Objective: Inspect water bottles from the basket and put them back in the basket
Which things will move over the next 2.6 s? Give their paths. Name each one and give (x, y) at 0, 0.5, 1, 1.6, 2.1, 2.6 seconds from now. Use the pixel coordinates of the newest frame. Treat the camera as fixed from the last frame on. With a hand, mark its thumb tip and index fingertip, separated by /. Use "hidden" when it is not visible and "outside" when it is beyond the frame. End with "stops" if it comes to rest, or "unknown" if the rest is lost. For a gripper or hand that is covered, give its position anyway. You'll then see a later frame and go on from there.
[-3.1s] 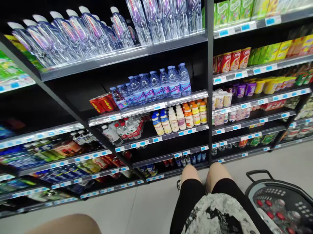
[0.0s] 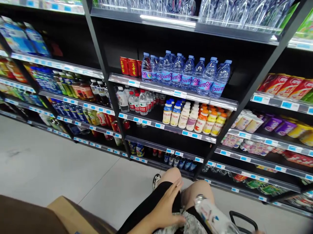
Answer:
clear water bottle with white, blue and yellow label: hidden (161, 181) (155, 181) (146, 182) (140, 185) (133, 189)
left hand: (183, 220)/(181, 183) (164, 188)/(172, 181) unknown

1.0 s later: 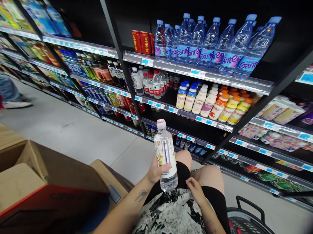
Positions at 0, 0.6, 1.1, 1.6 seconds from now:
clear water bottle with white, blue and yellow label: (168, 160) (159, 159) (154, 161) (149, 163)

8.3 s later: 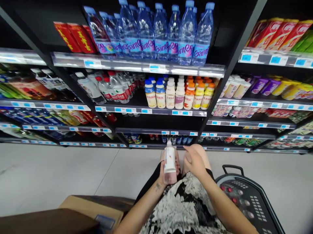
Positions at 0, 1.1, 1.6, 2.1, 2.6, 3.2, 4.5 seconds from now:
clear water bottle with white, blue and yellow label: (170, 162) (177, 162) (178, 161) (185, 160) (194, 165) (191, 170) (185, 168)
right hand: (184, 158)/(181, 151) (178, 181)/(181, 178) (179, 177)/(184, 170) (186, 177)/(184, 169) (205, 165)/(190, 180) (204, 171)/(190, 186) (193, 168)/(183, 179)

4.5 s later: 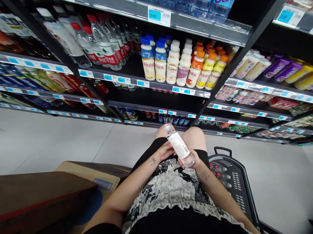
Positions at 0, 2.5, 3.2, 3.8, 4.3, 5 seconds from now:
right hand: (188, 147)/(176, 156) (161, 125)/(162, 120) (164, 124)/(164, 119) (168, 129)/(168, 122) (228, 176)/(233, 178) (212, 200)/(217, 205)

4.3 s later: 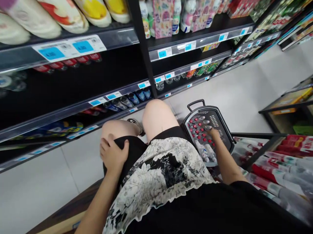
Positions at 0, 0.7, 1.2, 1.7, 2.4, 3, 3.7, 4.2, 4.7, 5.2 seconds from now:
clear water bottle with white and red label: hidden hidden (208, 133) (181, 145) (129, 131) (139, 131) (143, 129) (145, 131) (145, 129) (137, 123)
left hand: (127, 140)/(110, 135) (133, 136)/(117, 130) (126, 139)/(114, 134) (137, 150)/(151, 136) (129, 154)/(146, 143) (143, 149)/(142, 134) (152, 155)/(140, 135) (161, 157)/(143, 134) (160, 156)/(147, 135) (142, 143)/(135, 134)
right hand: (206, 127)/(211, 125) (200, 149)/(204, 148) (208, 136)/(213, 131) (197, 155)/(191, 133) (137, 116)/(120, 128) (145, 116)/(123, 134) (151, 116)/(140, 137) (141, 119)/(128, 132) (148, 115)/(130, 125) (146, 113)/(132, 114)

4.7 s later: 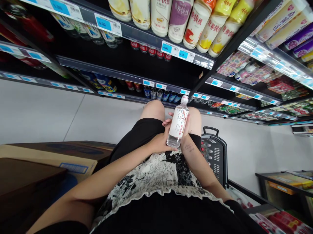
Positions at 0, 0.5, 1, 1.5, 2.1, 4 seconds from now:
clear water bottle with white and red label: (179, 122) (176, 114) (169, 109) (173, 124) (99, 91) hidden
left hand: (178, 150)/(175, 127) (174, 130)/(168, 121) (154, 120)/(165, 123) unknown
right hand: (187, 114)/(169, 113) (186, 112)/(177, 106) (178, 116)/(173, 110) (180, 120)/(166, 119) (159, 118)/(160, 117) (156, 110)/(155, 117)

